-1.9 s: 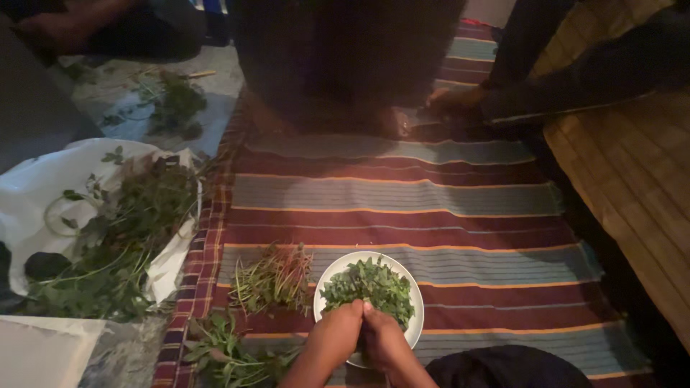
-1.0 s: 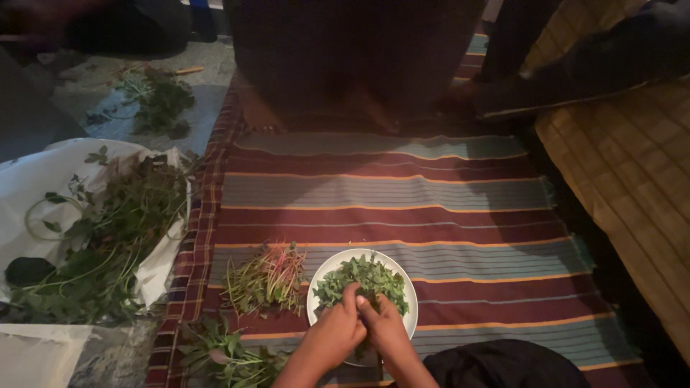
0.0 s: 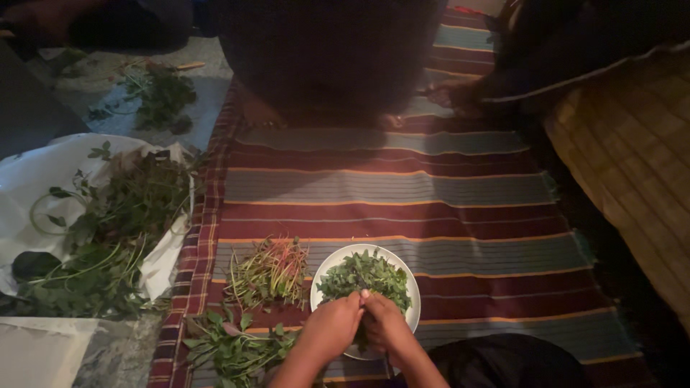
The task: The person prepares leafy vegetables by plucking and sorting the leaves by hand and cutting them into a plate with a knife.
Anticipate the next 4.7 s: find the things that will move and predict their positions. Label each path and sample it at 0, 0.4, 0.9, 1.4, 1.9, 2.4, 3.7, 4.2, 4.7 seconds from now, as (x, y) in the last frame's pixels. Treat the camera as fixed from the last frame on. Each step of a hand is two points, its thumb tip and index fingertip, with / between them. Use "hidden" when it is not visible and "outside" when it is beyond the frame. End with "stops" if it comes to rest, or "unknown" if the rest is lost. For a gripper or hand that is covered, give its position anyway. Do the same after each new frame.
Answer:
right hand: (367, 293)/(364, 311) (367, 290)/(357, 308) (363, 297)/(362, 316) (368, 295)/(354, 306) (365, 295)/(354, 306) (371, 287)/(363, 307) (363, 290)/(351, 302) (368, 293)/(355, 311) (376, 289)/(372, 320)

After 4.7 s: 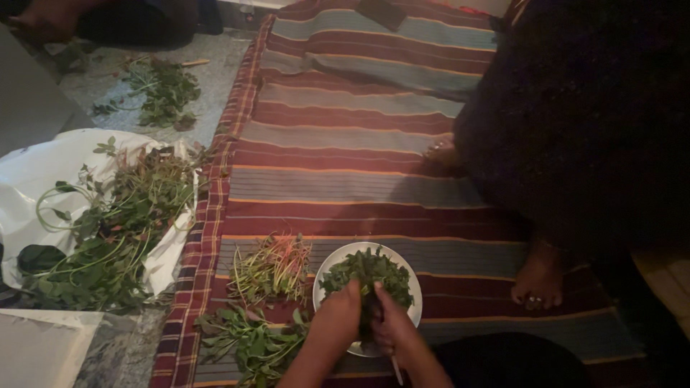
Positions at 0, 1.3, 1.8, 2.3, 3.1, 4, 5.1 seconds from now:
right hand: (379, 284)/(374, 315) (375, 287)/(372, 318) (374, 289)/(363, 306) (378, 286)/(373, 318) (377, 285)/(364, 304) (376, 286)/(368, 295) (378, 286)/(358, 308)

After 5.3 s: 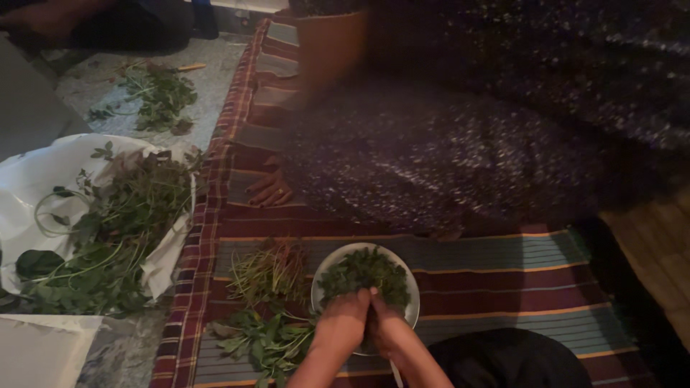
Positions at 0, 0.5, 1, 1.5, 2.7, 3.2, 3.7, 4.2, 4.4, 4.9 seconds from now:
left hand: (362, 308)/(362, 304) (359, 308)/(361, 302) (365, 310)/(365, 270) (367, 302)/(364, 295) (369, 313)/(364, 296) (364, 300)/(364, 298) (358, 305)/(356, 292) stops
right hand: (375, 287)/(356, 312) (378, 288)/(381, 323) (377, 292)/(361, 309) (376, 290)/(368, 313) (378, 294)/(368, 315) (376, 288)/(372, 317) (372, 290)/(354, 302) (370, 294)/(357, 312) (369, 294)/(359, 314) (367, 292)/(354, 312)

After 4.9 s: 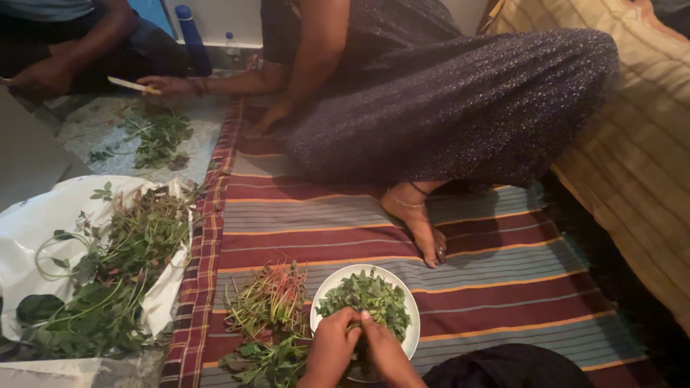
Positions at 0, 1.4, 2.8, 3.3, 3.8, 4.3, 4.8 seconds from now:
knife with dark blade and pale handle: (363, 336) (368, 337) (374, 327) stops
bunch of leafy green stalks: (288, 356) (295, 350) (298, 349) (298, 355) stops
left hand: (359, 327)/(356, 319) (362, 334)/(368, 326) (366, 328)/(364, 322) (367, 327)/(365, 319) (368, 328)/(362, 322) stops
right hand: (367, 315)/(356, 337) (372, 316)/(377, 348) (376, 317)/(368, 323) (377, 313)/(372, 316) (379, 311)/(357, 323) (373, 308)/(370, 338) (378, 315)/(375, 340)

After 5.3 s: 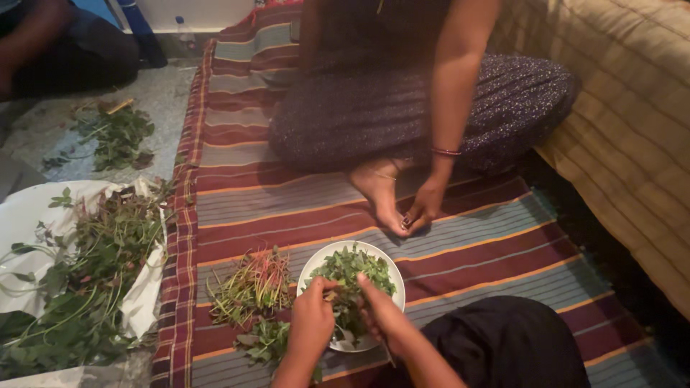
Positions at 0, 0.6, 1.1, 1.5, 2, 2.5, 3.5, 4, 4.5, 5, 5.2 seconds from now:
knife with dark blade and pale handle: (368, 305) (353, 304) (350, 307) (349, 310) (353, 309) (349, 305) (353, 303) stops
left hand: (325, 300)/(330, 286) (331, 303)/(335, 290) (331, 303)/(337, 292) (339, 299)/(338, 301) (329, 303)/(334, 296) (335, 306)/(332, 296) (340, 303)/(341, 293) (339, 308)/(337, 290) (339, 307)/(341, 292) (333, 301)/(335, 286) (339, 306)/(342, 280)
right hand: (365, 279)/(363, 307) (350, 285)/(348, 294) (350, 285)/(339, 311) (351, 287)/(345, 317) (355, 284)/(354, 317) (351, 290)/(341, 319) (353, 287)/(349, 319) (353, 287)/(353, 296) (350, 283)/(352, 300) (349, 285)/(345, 310) (349, 287)/(345, 297)

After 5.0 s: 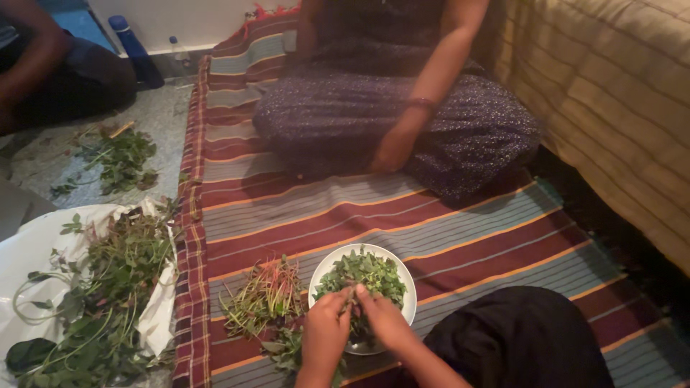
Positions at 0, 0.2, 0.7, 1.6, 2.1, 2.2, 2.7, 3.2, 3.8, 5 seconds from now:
knife with dark blade and pale handle: (367, 303) (364, 303) (366, 303) (367, 292) (382, 297) (381, 294) (385, 289) (382, 282) (367, 297) (378, 320)
bunch of leafy green stalks: (296, 347) (298, 346) (298, 343) (299, 348) (299, 351) (299, 353) (296, 358) (296, 357) (300, 356) (309, 357)
left hand: (348, 305)/(348, 290) (354, 310)/(354, 283) (349, 314)/(351, 304) (349, 313)/(344, 300) (352, 310)/(342, 303) (352, 312)/(343, 305) (353, 313)/(344, 306) (355, 312)/(345, 306) (358, 311)/(346, 299) (359, 313)/(357, 308)
right hand: (362, 288)/(360, 313) (362, 290)/(359, 300) (364, 289)/(353, 309) (363, 278)/(359, 287) (374, 293)/(387, 297) (372, 295)/(385, 291) (375, 278)/(387, 284) (366, 292)/(387, 281) (355, 297)/(359, 304) (365, 293)/(366, 314)

